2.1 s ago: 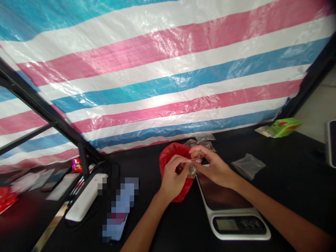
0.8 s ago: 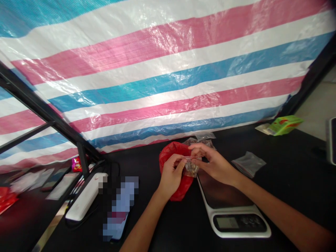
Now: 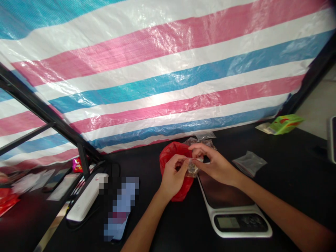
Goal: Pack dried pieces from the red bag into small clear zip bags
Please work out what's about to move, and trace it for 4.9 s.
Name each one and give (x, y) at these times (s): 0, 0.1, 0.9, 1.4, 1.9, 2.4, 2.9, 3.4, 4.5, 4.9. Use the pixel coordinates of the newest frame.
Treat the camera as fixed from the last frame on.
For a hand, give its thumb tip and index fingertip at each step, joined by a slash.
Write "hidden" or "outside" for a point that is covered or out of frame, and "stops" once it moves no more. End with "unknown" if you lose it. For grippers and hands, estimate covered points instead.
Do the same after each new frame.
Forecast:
small clear zip bag of dried pieces: (193, 168) (193, 168) (228, 134) (219, 145) stops
small clear zip bag: (250, 164) (250, 164) (250, 164) (250, 164) (235, 153) (193, 166) (188, 170) (185, 166) (155, 152) (157, 159)
left hand: (190, 160)/(190, 162) (190, 160)/(190, 164) (177, 156)/(181, 152) (177, 158)/(182, 154) (180, 158)/(185, 156) (193, 167)/(190, 154) (203, 175)/(191, 149) (195, 170)/(190, 152) (165, 150)/(159, 148) (166, 158)/(163, 155)
right hand: (192, 160)/(189, 150) (192, 161)/(189, 150) (217, 132)/(218, 126) (243, 164)/(226, 151) (228, 149)/(223, 140) (200, 158)/(205, 156) (198, 167)/(193, 164) (200, 176)/(186, 161) (207, 159)/(198, 159) (191, 167)/(183, 170)

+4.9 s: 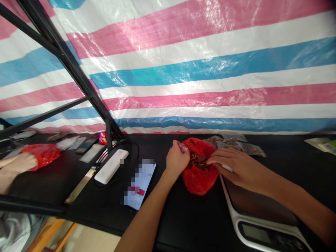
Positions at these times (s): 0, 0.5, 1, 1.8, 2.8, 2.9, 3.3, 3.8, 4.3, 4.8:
small clear zip bag: (182, 148) (184, 148) (186, 149) (184, 147) (193, 154) (193, 155) (192, 155) stops
left hand: (185, 150)/(182, 147) (189, 153)/(187, 150) (192, 149)/(192, 150) (193, 147)/(190, 147) (192, 153)/(194, 145) (194, 156)/(196, 145) (195, 159)/(193, 148) (200, 157)/(195, 153) (198, 157)/(195, 154) (196, 155)/(194, 153)
right hand: (216, 164)/(206, 165) (203, 159)/(199, 157) (208, 157)/(200, 151) (203, 158)/(198, 153) (203, 153)/(196, 148) (203, 155)/(194, 149) (200, 158)/(191, 150) (200, 153)/(192, 152) (199, 156)/(194, 153) (201, 154)/(189, 146)

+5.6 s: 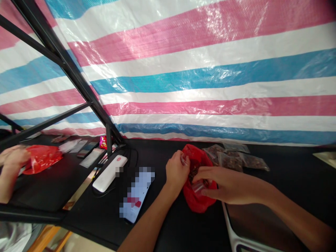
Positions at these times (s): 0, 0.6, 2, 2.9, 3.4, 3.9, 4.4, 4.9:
red plastic bag: (198, 179) (201, 174) (199, 161) (201, 166) (203, 166) stops
small clear zip bag: (184, 160) (182, 158) (179, 157) (178, 158) (182, 159) (177, 153) (188, 162) (183, 158)
small clear scoop cup: (198, 185) (199, 168) (205, 166) (202, 169) (202, 170) (202, 155) (195, 158) (201, 152)
left hand: (186, 157)/(185, 161) (185, 157)/(181, 157) (181, 160)/(179, 156) (185, 159)/(184, 157) (189, 165)/(187, 160) (180, 152)/(179, 151) (194, 162)/(194, 160) (186, 154)/(185, 156)
right hand: (203, 192)/(193, 186) (200, 170)/(195, 165) (212, 167)/(201, 163) (203, 172)/(200, 172) (204, 169)/(201, 166) (207, 159)/(203, 157) (203, 161)/(190, 155) (207, 155)/(198, 148)

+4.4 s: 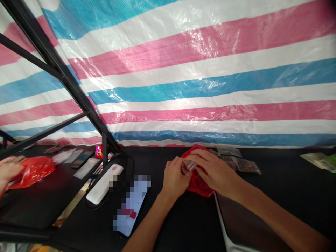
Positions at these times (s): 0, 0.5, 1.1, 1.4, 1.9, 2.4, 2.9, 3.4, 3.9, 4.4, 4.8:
red plastic bag: (198, 176) (198, 176) (194, 171) (192, 171) (191, 171) (190, 168) (198, 179) (198, 179) (193, 170) (192, 170) (199, 180)
small clear zip bag: (184, 169) (178, 165) (180, 166) (174, 164) (175, 164) (175, 171) (182, 167) (181, 166) (181, 169) (175, 167) (183, 167)
small clear scoop cup: (190, 165) (195, 157) (198, 172) (199, 173) (195, 174) (196, 172) (192, 163) (194, 157) (198, 176) (195, 171) (193, 162)
left hand: (189, 169)/(189, 166) (182, 161)/(181, 162) (181, 173)/(180, 166) (175, 165)/(172, 162) (181, 170)/(177, 163) (180, 167)/(175, 163) (187, 168)/(186, 166) (186, 164)/(183, 164) (185, 175)/(179, 167) (180, 166)/(176, 161) (191, 167)/(188, 166)
right hand: (197, 167)/(185, 162) (201, 161)/(193, 154) (204, 174)/(195, 170) (206, 176)/(198, 171) (202, 174)/(194, 172) (200, 175)/(197, 169) (197, 167)/(189, 161) (198, 162)/(191, 154) (207, 179)/(197, 174) (202, 176)/(198, 173) (196, 165)/(189, 159)

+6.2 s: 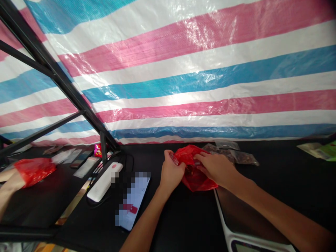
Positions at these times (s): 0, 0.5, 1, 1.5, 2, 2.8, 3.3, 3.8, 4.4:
red plastic bag: (194, 169) (194, 173) (191, 170) (191, 172) (190, 171) (198, 182) (191, 173) stops
small clear zip bag: (174, 159) (176, 163) (175, 174) (176, 177) (172, 161) (183, 164) (177, 169) (177, 179) (176, 179)
small clear scoop cup: (197, 163) (194, 166) (193, 169) (193, 171) (193, 167) (185, 162) (195, 178) (194, 171) (194, 169)
left hand: (182, 163)/(175, 155) (181, 162)/(182, 161) (178, 158)/(181, 157) (178, 157)/(180, 158) (178, 158)/(175, 156) (189, 164)/(186, 159) (181, 163)/(177, 164) (183, 162)/(183, 163) (183, 160)/(184, 162)
right hand: (200, 165)/(196, 160) (199, 168)/(192, 163) (200, 169)/(190, 164) (201, 172)/(191, 169) (196, 171)/(194, 167) (192, 163)/(180, 157) (200, 179)/(196, 179) (197, 175)/(195, 170) (197, 171)/(193, 166)

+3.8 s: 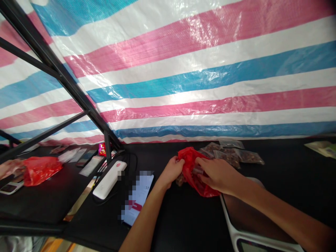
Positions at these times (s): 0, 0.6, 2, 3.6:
small clear zip bag: (180, 177) (179, 177) (179, 157) hidden
small clear scoop cup: (197, 170) (197, 168) (196, 149) (194, 173)
left hand: (186, 160)/(187, 162) (186, 158)/(188, 161) (190, 156)/(180, 142) (182, 158)/(183, 148)
right hand: (201, 174)/(198, 168) (201, 170)/(196, 165) (199, 152)/(194, 144) unknown

